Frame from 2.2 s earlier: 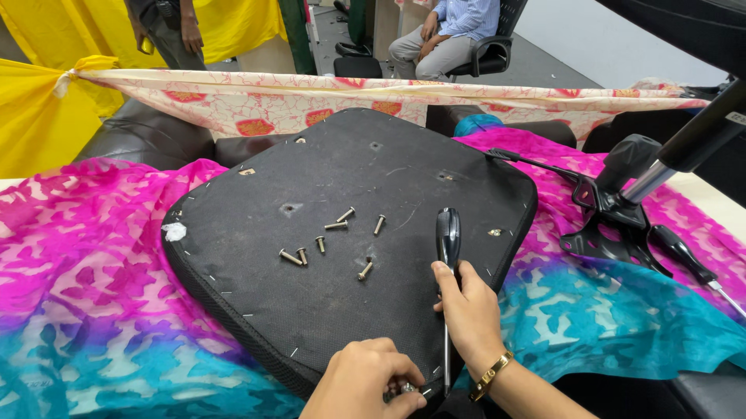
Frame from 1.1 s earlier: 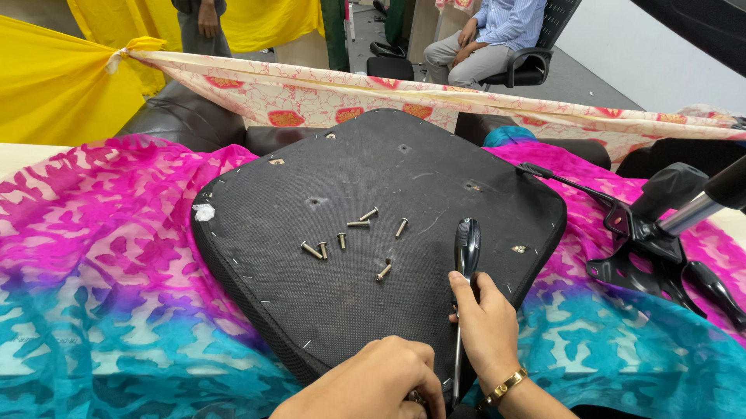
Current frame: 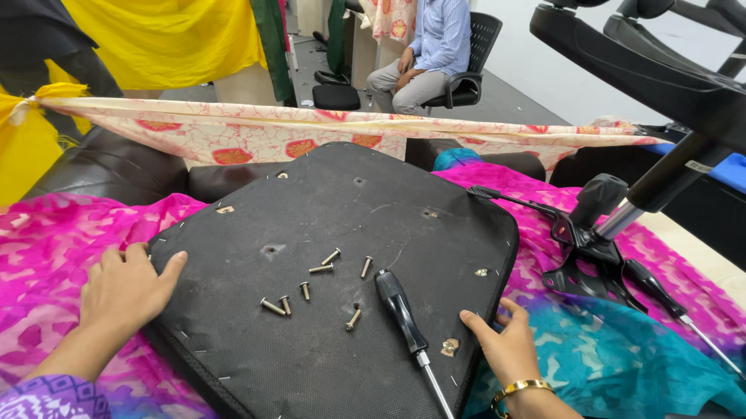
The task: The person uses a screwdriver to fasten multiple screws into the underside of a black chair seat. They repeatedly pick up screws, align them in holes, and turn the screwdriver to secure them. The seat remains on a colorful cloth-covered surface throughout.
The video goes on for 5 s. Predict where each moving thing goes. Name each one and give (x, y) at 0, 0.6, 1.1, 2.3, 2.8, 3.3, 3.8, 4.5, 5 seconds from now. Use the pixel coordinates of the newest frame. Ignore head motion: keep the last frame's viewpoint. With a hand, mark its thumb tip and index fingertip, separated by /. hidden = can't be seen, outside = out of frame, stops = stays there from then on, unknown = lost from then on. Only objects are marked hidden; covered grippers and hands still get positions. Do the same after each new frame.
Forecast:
black chair seat: (332, 285) (328, 285) (328, 283) (273, 293) (252, 314) (243, 304) stops
black-handled screwdriver: (413, 338) (413, 338) (413, 338) (413, 338) (413, 338) (381, 299) (392, 278) (466, 297) (473, 302)
silver screw: outside outside outside outside outside outside (417, 395) (445, 384) hidden
left hand: (183, 257)/(139, 249) (223, 222)/(198, 239) (223, 223)/(223, 215) (126, 253)/(67, 296) (74, 317)/(9, 379) (264, 305)/(250, 282) (445, 407)/(425, 382) (451, 401)/(438, 383) (450, 393)/(437, 377)
right hand: (464, 311)/(507, 301) (471, 304)/(488, 320) (460, 294)/(469, 301) (426, 265)/(428, 277) (385, 238)/(390, 248) (385, 322)/(392, 280) (400, 284)/(403, 269) (478, 265)/(441, 266) (489, 286)/(441, 279)

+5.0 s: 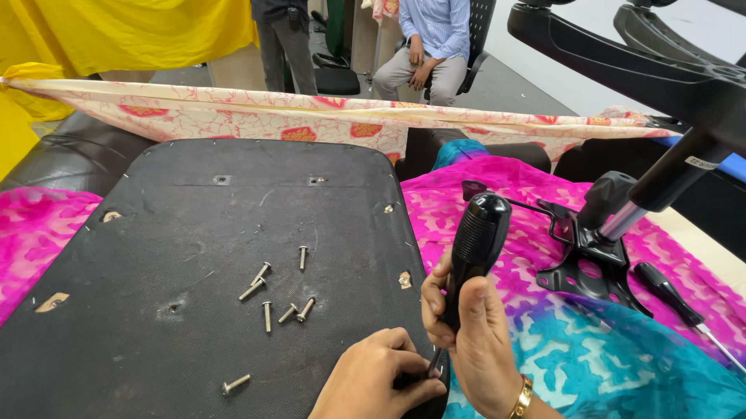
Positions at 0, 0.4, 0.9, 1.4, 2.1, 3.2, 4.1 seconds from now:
black-handled screwdriver: (462, 297) (479, 290) (477, 305) (473, 303) (474, 301) (475, 310) (574, 297)
right hand: (481, 280)/(432, 273) (499, 291)/(445, 280) (500, 329)/(440, 303) (483, 320)/(442, 297) (439, 337)/(454, 306) (463, 327)/(445, 282) (520, 272)/(499, 212)

